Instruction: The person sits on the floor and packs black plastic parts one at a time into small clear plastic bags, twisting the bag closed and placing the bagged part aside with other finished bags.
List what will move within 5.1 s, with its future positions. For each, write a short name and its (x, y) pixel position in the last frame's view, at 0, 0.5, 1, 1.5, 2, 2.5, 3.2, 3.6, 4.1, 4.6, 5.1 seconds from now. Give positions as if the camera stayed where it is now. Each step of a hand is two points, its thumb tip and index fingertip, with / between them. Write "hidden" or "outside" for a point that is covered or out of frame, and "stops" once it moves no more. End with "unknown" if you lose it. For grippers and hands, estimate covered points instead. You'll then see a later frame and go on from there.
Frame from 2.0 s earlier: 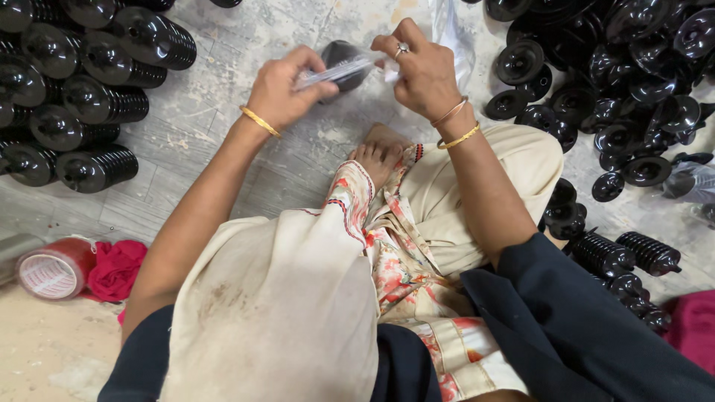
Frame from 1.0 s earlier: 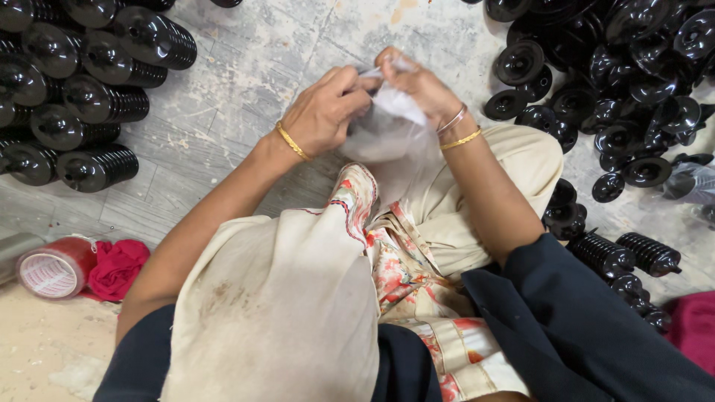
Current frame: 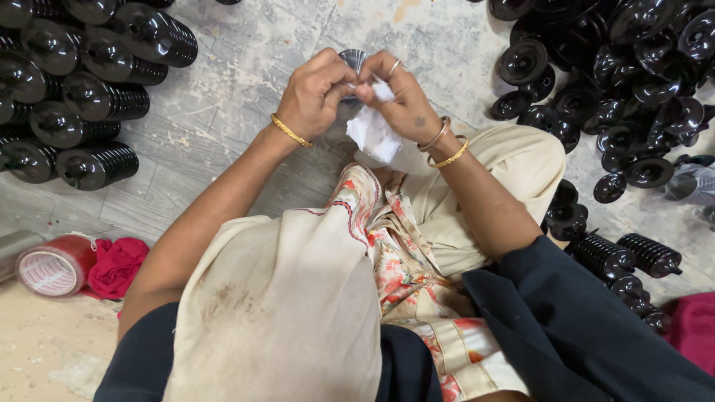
black ribbed plastic part in a clear bag: (352, 67) (341, 88) (341, 87) (326, 86) (342, 95) (310, 137) (219, 152) (208, 137) (205, 168) (177, 140) (196, 177)
bunch of clear plastic bags: (378, 130) (371, 137) (373, 143) (359, 150) (392, 75) (362, 91) (250, 190) (245, 182) (233, 200) (234, 199) (230, 194)
left hand: (345, 85)/(351, 79) (338, 110)/(347, 107) (335, 115)/(342, 112) (324, 117)/(330, 98) (331, 116)/(333, 110) (304, 141)/(301, 139) (212, 147)/(209, 146) (187, 143)/(181, 141) (190, 178)/(192, 173) (184, 166)/(182, 163) (184, 158)/(178, 158)
right hand: (358, 89)/(363, 79) (352, 91)/(356, 94) (355, 105)/(355, 99) (340, 120)/(344, 92) (348, 114)/(350, 96) (327, 131)/(313, 113) (222, 146)/(229, 141) (232, 113)/(239, 115) (228, 157)/(220, 155) (217, 153)/(221, 155) (216, 150)/(216, 151)

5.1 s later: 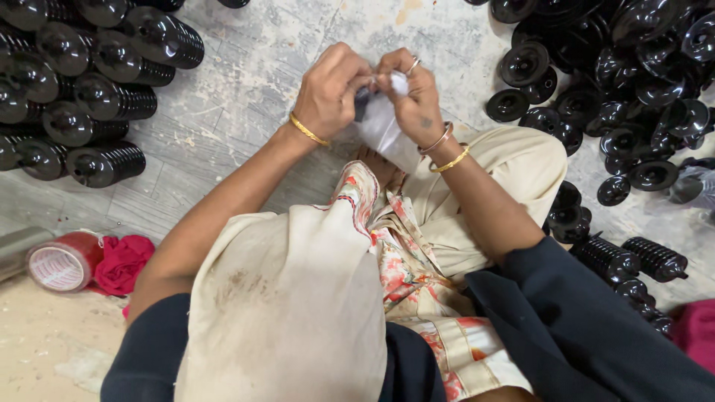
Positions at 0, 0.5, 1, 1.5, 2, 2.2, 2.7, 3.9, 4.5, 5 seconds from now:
black ribbed plastic part in a clear bag: (364, 103) (370, 114) (374, 69) (376, 65) (373, 103) (374, 98) (372, 111) (345, 82) (367, 63) hidden
bunch of clear plastic bags: (387, 125) (402, 120) (403, 98) (440, 50) (390, 128) (392, 124) (389, 130) (390, 121) (400, 123) outside
left hand: (362, 80)/(364, 77) (363, 87)/(375, 80) (368, 91)/(372, 79) (372, 89)/(374, 78) (366, 85)/(366, 74) (368, 90)/(368, 78) (365, 92)/(367, 81) (319, 74)/(316, 70) (355, 95)/(352, 92) (353, 49)/(348, 49)
right hand: (378, 79)/(382, 78) (386, 84)/(394, 56) (384, 91)/(397, 72) (387, 78)/(397, 62) (376, 87)/(384, 80) (380, 83)/(388, 76) (376, 89)/(377, 83) (386, 72)/(389, 69) (364, 102)/(385, 36) unknown

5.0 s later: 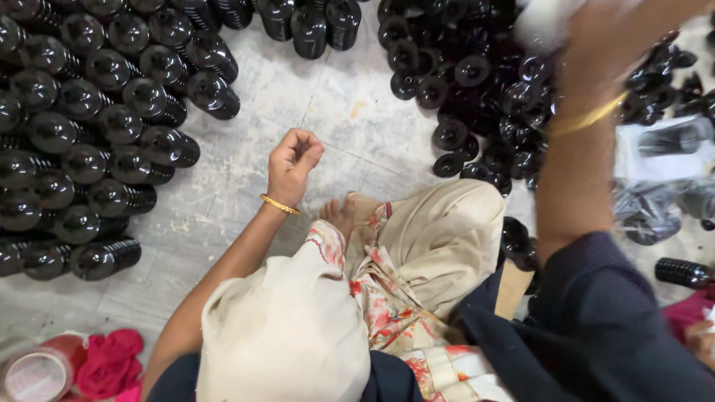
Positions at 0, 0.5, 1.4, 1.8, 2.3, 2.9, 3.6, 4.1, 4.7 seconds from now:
bunch of clear plastic bags: (544, 22) (418, 88) (359, 137) (359, 158) (355, 177) (364, 182) (375, 162) (373, 151) (369, 191)
black ribbed plastic part: (212, 95) (212, 95) (269, 114) (296, 123) (288, 123) (288, 123) (288, 123) (299, 139) (320, 143)
single clear plastic bag: hidden hidden hidden hidden (342, 167) (320, 169) (313, 154) (316, 161) (338, 166)
left hand: (320, 146)/(317, 146) (306, 150)/(302, 151) unknown
right hand: outside (425, 22)/(436, 12) (368, 107)/(376, 103) (357, 123)/(364, 125) (354, 129)/(354, 137) (344, 150)/(358, 149) (317, 142)/(313, 132) (311, 127)/(315, 129) (330, 124)/(338, 135)

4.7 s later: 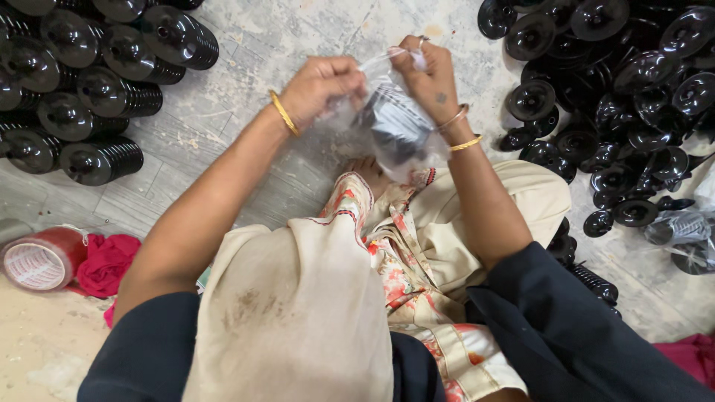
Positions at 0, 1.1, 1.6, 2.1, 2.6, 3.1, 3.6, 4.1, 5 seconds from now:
bunch of clear plastic bags: (413, 151) (496, 67) (400, 164) (414, 143) (413, 136) (410, 147) (393, 144) (446, 69) (407, 140)
black ribbed plastic part: (395, 121) (371, 81) (371, 83) (371, 86) (396, 82) (377, 142) (405, 64) (417, 59) (406, 101)
single clear plastic bag: (385, 112) (376, 81) (399, 104) (373, 82) (392, 74) (363, 141) (384, 66) (392, 55) (382, 91)
left hand: (359, 77)/(359, 92) (346, 79)/(341, 63) (371, 129)/(398, 115) (375, 134)/(392, 129) (368, 123)/(386, 114) (379, 118)/(394, 103) (366, 87)/(376, 82) (368, 98)/(379, 89) (380, 105)/(379, 100)
right hand: (389, 51)/(395, 68) (436, 86)/(421, 76) (392, 100)/(379, 96) (408, 79)/(401, 84) (417, 72)/(412, 76) (396, 101)/(385, 87) (383, 96)/(388, 95) (391, 106)/(394, 97) (394, 102)/(397, 76)

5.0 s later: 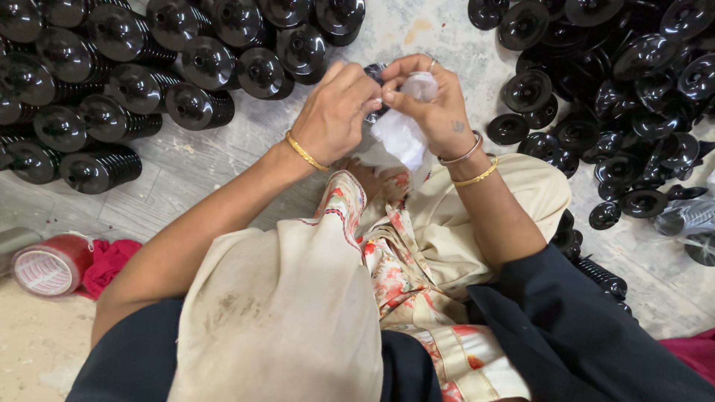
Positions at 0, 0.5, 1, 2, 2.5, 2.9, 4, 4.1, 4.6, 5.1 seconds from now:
bunch of clear plastic bags: (402, 136) (394, 125) (389, 128) (415, 103) (402, 128) (388, 138) (384, 136) (383, 136) (400, 133) (409, 131)
black ribbed plastic part: (375, 89) (382, 63) (381, 67) (388, 58) (371, 84) (363, 119) (375, 87) (377, 83) (371, 115) (371, 127)
single clear plastic bag: (375, 89) (382, 65) (381, 68) (392, 61) (371, 84) (363, 119) (375, 90) (378, 85) (373, 113) (372, 124)
left hand: (373, 103)/(372, 97) (380, 94)/(382, 84) (376, 96)/(380, 85) (372, 111)/(391, 96) (351, 114)/(363, 99) (359, 102)/(365, 97) (371, 103)/(368, 98) (371, 104)/(368, 98) (373, 102)/(381, 95) (371, 111)/(384, 109)
right hand: (387, 99)/(390, 74) (390, 93)/(406, 70) (390, 89)/(401, 90) (422, 57)/(433, 69) (394, 78)/(396, 79) (379, 104)/(382, 97) (381, 108)/(393, 90) (385, 107)/(395, 93) (388, 109)/(403, 75) (395, 111)/(396, 86)

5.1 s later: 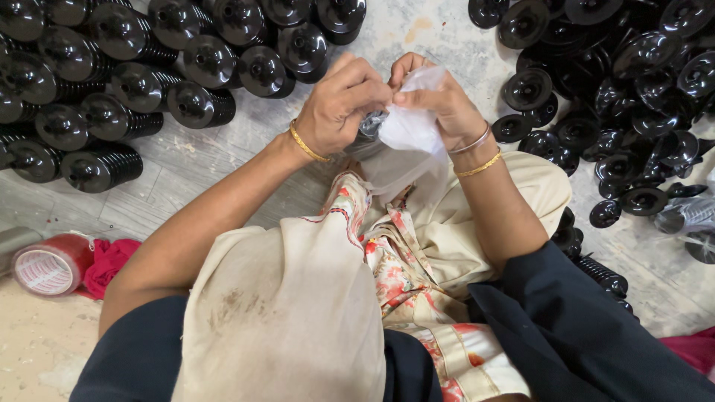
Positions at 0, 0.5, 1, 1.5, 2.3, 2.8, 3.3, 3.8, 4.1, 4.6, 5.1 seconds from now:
bunch of clear plastic bags: (411, 125) (395, 129) (430, 79) (394, 135) (390, 130) (413, 137) (395, 135) (390, 131) (396, 134) (393, 125) (404, 120)
black ribbed plastic part: (373, 121) (379, 74) (386, 61) (375, 112) (384, 74) (374, 135) (374, 113) (386, 72) (383, 78) (388, 69) (377, 74)
single clear plastic bag: (374, 118) (380, 77) (387, 64) (376, 110) (384, 74) (377, 130) (376, 113) (386, 73) (383, 79) (388, 71) (379, 75)
left hand: (373, 104)/(387, 102) (375, 97)/(384, 87) (383, 96)/(385, 85) (377, 88)/(377, 80) (378, 95)/(388, 83) (375, 102)/(385, 98) (375, 105)/(387, 94) (373, 103)/(384, 90) (370, 106)/(387, 93) (380, 94)/(380, 83) (373, 97)/(377, 86)
right hand: (398, 105)/(398, 79) (386, 106)/(405, 75) (396, 92)/(414, 83) (383, 103)/(389, 96) (385, 99)/(391, 90) (401, 107)/(392, 100) (390, 109)/(392, 97) (395, 92)/(398, 82) (391, 98)/(395, 77) (395, 90)/(406, 82) (403, 85)/(412, 71)

